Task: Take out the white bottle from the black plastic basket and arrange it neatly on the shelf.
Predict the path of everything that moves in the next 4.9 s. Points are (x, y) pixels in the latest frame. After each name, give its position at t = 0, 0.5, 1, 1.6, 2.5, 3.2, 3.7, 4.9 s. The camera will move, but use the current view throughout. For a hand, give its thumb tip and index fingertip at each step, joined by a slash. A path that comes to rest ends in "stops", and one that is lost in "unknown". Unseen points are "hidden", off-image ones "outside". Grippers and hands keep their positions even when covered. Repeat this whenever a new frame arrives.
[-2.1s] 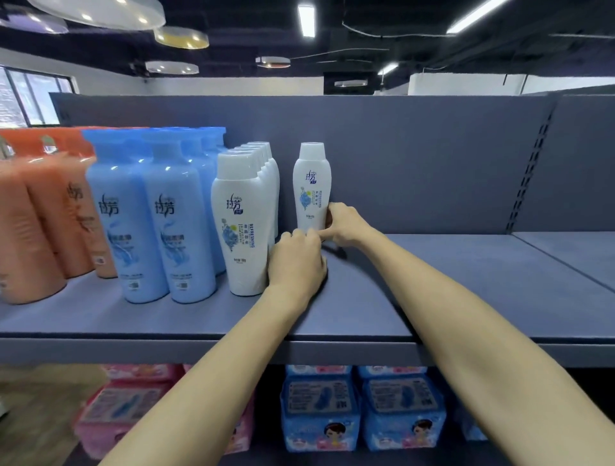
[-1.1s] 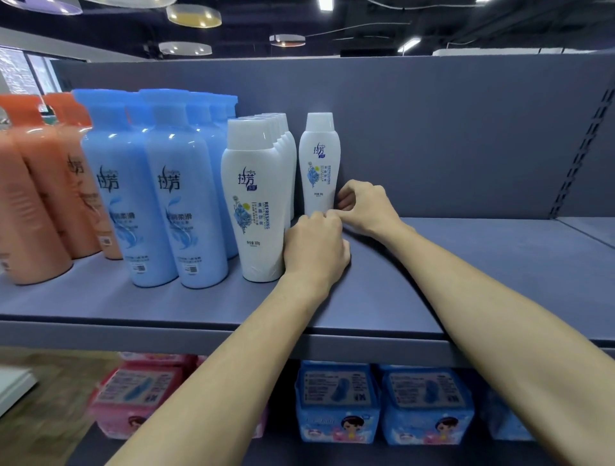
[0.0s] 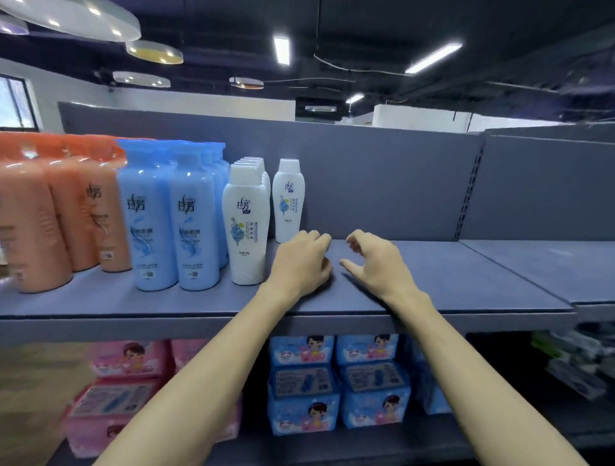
white shampoo bottle: hidden outside outside outside outside outside (307, 424) (304, 238)
left hand: (325, 256)/(320, 252) (333, 465)/(329, 452) outside outside outside outside/(274, 442) (261, 423)/(269, 400) (269, 265)/(283, 237)
right hand: (341, 264)/(350, 248) outside/(379, 432) outside outside outside outside/(315, 452) (297, 385)/(313, 353) (294, 248)/(310, 219)

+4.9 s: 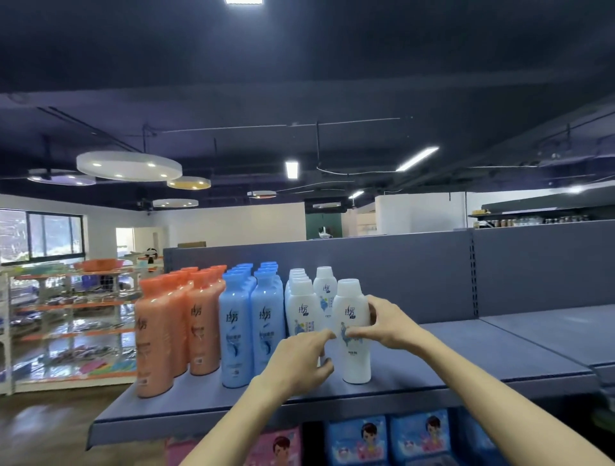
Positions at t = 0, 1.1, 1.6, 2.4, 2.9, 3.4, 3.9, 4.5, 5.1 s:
white shampoo bottle: (352, 331) (335, 306) (329, 303) stops
left hand: (332, 354)/(337, 331) (343, 351)/(342, 347) (344, 349)/(342, 345) (342, 355)/(341, 350) (358, 399)/(356, 386) outside outside outside outside
right hand: (347, 339)/(353, 315) (341, 344)/(349, 334) (338, 338)/(341, 329) (344, 343)/(351, 329) (376, 381)/(381, 357) outside outside outside outside

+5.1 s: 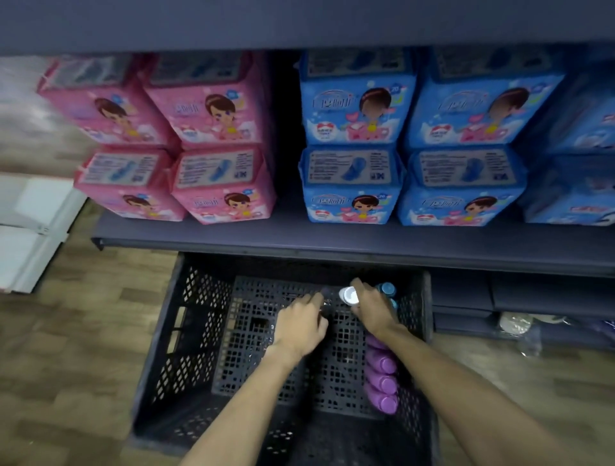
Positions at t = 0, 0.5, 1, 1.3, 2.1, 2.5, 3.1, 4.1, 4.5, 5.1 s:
white shampoo bottle: (349, 297) (348, 306) (353, 290) (345, 294) hidden hidden outside outside outside outside
left hand: (323, 313)/(321, 293) (313, 315)/(309, 307) (324, 288)/(321, 277) (314, 289)/(314, 273) unknown
right hand: (358, 306)/(355, 293) (346, 310)/(356, 295) (355, 297)/(366, 270) (344, 293)/(356, 257) unknown

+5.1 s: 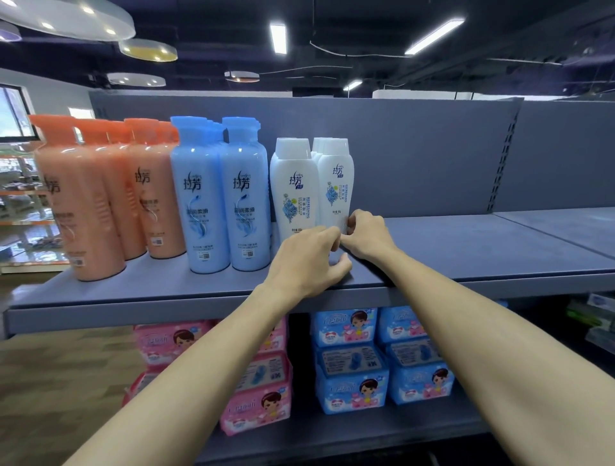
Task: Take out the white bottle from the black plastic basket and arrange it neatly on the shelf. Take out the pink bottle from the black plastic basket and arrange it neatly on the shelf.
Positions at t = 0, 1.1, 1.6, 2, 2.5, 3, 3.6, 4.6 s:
pink shampoo bottle: hidden hidden hidden outside outside outside outside (467, 347)
left hand: (346, 253)/(331, 250) (331, 262)/(330, 258) outside outside outside outside outside (415, 354)/(412, 342)
right hand: (332, 234)/(349, 229) (362, 260)/(376, 247) outside unknown

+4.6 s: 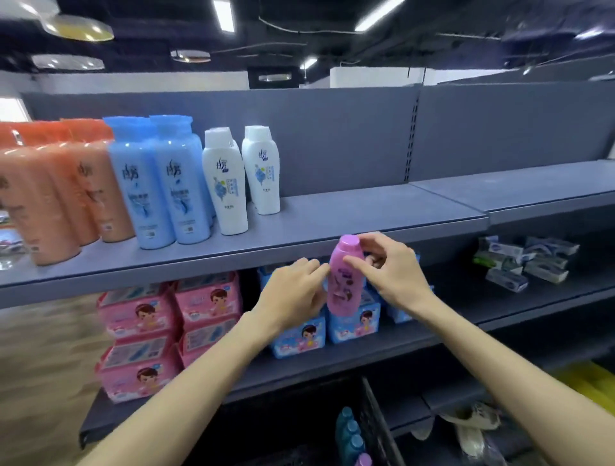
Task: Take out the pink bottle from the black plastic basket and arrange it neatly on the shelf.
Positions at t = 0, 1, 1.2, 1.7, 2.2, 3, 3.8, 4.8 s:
pink shampoo bottle: (346, 276) (328, 187) (322, 183) (302, 173) (291, 167) (285, 167) (287, 175) (287, 175)
left hand: (317, 288)/(318, 281) (305, 213)/(302, 206) (302, 207)/(297, 203) (296, 201)/(290, 198) (294, 202)/(289, 198) (297, 204)/(292, 200) (299, 208)/(296, 203) (341, 448)/(337, 439)
right hand: (345, 260)/(350, 244) (326, 225)/(331, 205) (321, 218)/(325, 199) (304, 203)/(309, 191) (291, 197)/(299, 186) (290, 187)/(298, 181) (327, 193)/(328, 183) outside/(364, 457)

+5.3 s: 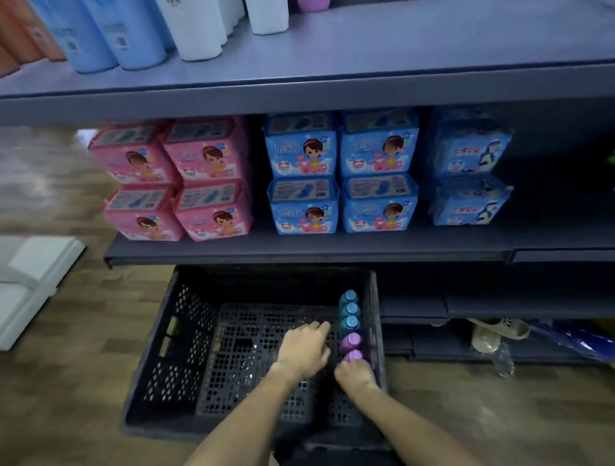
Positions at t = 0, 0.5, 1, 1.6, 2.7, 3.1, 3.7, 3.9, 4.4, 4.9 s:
pink shampoo bottle: (339, 376) (334, 367) (345, 264) (323, 187) outside outside outside outside outside outside
left hand: (325, 343)/(323, 333) (326, 347)/(322, 337) (322, 266)/(319, 258) (310, 194)/(303, 187) outside outside (287, 2)/outside (287, 3)/(274, 1) (285, 4)/(272, 8) outside/(274, 6)
right hand: (351, 371)/(345, 367) (349, 366)/(343, 358) (347, 263)/(347, 250) (326, 177)/(324, 157) outside (319, 30)/outside (317, 10)/outside (310, 2)/outside (310, 2)/outside outside

